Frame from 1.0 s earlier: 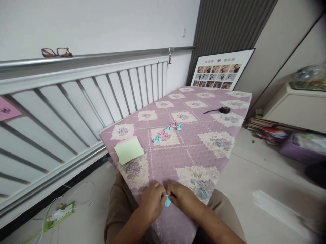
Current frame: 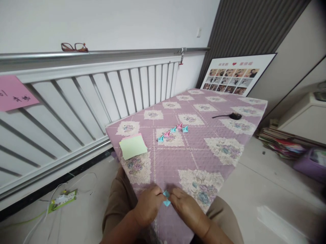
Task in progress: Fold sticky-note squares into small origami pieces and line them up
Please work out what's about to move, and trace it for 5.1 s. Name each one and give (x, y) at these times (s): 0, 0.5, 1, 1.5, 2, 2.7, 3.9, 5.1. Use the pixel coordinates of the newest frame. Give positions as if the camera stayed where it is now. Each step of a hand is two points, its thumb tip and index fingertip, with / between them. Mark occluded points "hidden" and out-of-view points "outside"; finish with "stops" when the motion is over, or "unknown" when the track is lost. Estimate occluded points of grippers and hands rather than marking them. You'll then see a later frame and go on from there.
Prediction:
left hand: (162, 197)/(163, 200) (164, 205)/(165, 201) (163, 210)/(168, 199) (163, 210)/(167, 200) (164, 210)/(168, 198) (160, 200)/(166, 197) (163, 201)/(164, 196) (164, 203)/(167, 206)
right hand: (171, 198)/(170, 205) (169, 203)/(166, 204) (174, 205)/(168, 202) (171, 196)/(173, 198) (171, 193)/(173, 194) (171, 195)/(171, 187) (174, 203)/(169, 198) (171, 203)/(169, 204)

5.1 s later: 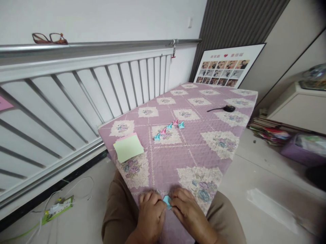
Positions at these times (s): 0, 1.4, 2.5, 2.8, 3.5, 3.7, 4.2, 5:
left hand: (164, 206)/(167, 208) (160, 197)/(162, 201) (165, 204)/(169, 200) (166, 210)/(169, 200) (161, 211)/(164, 203) (161, 211)/(165, 203) (161, 210)/(164, 204) (159, 205)/(163, 204)
right hand: (171, 205)/(170, 206) (171, 197)/(173, 202) (172, 198)/(175, 201) (175, 199)/(177, 197) (176, 199)/(177, 199) (175, 203)/(171, 199) (170, 213)/(165, 201) (173, 210)/(170, 206)

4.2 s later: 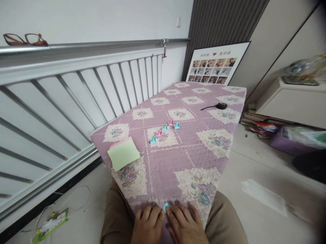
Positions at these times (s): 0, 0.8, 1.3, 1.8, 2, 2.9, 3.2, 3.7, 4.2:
light blue origami piece: (166, 207) (167, 214) (167, 215) (169, 212) (169, 209) (171, 215) (165, 216) (168, 213) (170, 213)
left hand: (161, 219)/(164, 212) (158, 215)/(162, 214) (163, 215)/(165, 215) (160, 210)/(163, 213) (158, 208)/(161, 210) (161, 218)/(167, 220) (160, 222)/(168, 214) (161, 216)/(167, 220) (162, 214)/(166, 215)
right hand: (170, 223)/(164, 210) (173, 219)/(170, 215) (171, 215)/(169, 214) (174, 210)/(176, 217) (176, 209)/(176, 214) (180, 221)/(175, 218) (176, 219)/(166, 211) (174, 213)/(170, 212) (174, 212)/(170, 210)

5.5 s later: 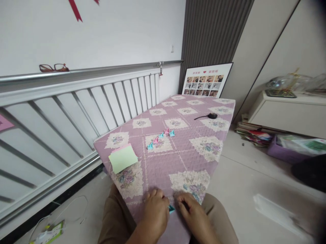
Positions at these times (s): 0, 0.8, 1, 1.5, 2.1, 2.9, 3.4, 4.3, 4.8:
light blue origami piece: (171, 209) (162, 189) (161, 189) (166, 173) (169, 139) stops
left hand: (167, 205)/(169, 207) (152, 191)/(154, 184) (152, 195)/(155, 187) (159, 175)/(162, 176) (166, 140)/(167, 141) (171, 152)/(173, 152) (153, 186)/(157, 183) (123, 163)/(123, 167) (122, 160)/(120, 162)
right hand: (180, 201)/(178, 206) (183, 196)/(181, 199) (186, 180)/(183, 180) (186, 154)/(184, 156) (186, 151)/(184, 152) (186, 151)/(184, 152) (184, 152)/(182, 151) (186, 176)/(184, 169) (185, 176)/(184, 169)

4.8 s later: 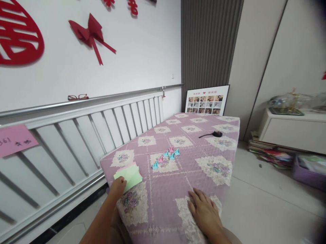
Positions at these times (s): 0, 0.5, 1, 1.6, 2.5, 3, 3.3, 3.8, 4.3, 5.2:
light green paper sheet: (128, 178) (166, 229) (170, 236) (168, 229) stops
left hand: (126, 180)/(124, 182) outside outside (151, 242)/(151, 219) (171, 243)/(173, 230) outside/(175, 234) outside/(177, 237) outside/(175, 237) outside/(156, 243) outside
right hand: (191, 201)/(190, 193) (192, 211)/(188, 200) outside (181, 228)/(179, 221) (181, 222)/(181, 208) (183, 224)/(181, 209) (186, 220)/(184, 208) (178, 234)/(173, 240) (174, 235)/(177, 233) outside

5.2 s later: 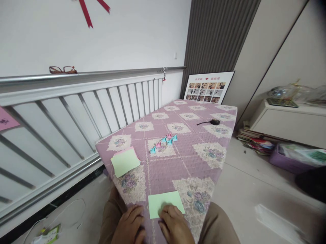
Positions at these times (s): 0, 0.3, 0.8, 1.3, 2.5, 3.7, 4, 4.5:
light green paper sheet: (166, 204) (166, 204) (164, 204) (158, 206) (172, 213) (171, 207) stops
left hand: (142, 226)/(145, 219) (152, 199)/(155, 193) (153, 202)/(152, 200) (153, 208)/(150, 215) (160, 220)/(167, 221) (163, 212)/(162, 219) stops
right hand: (164, 221)/(159, 218) (164, 221)/(158, 218) (168, 217)/(163, 216) (171, 214)/(167, 203) (186, 222)/(177, 219) (180, 209)/(181, 215) (180, 210)/(182, 217) (180, 210)/(180, 214)

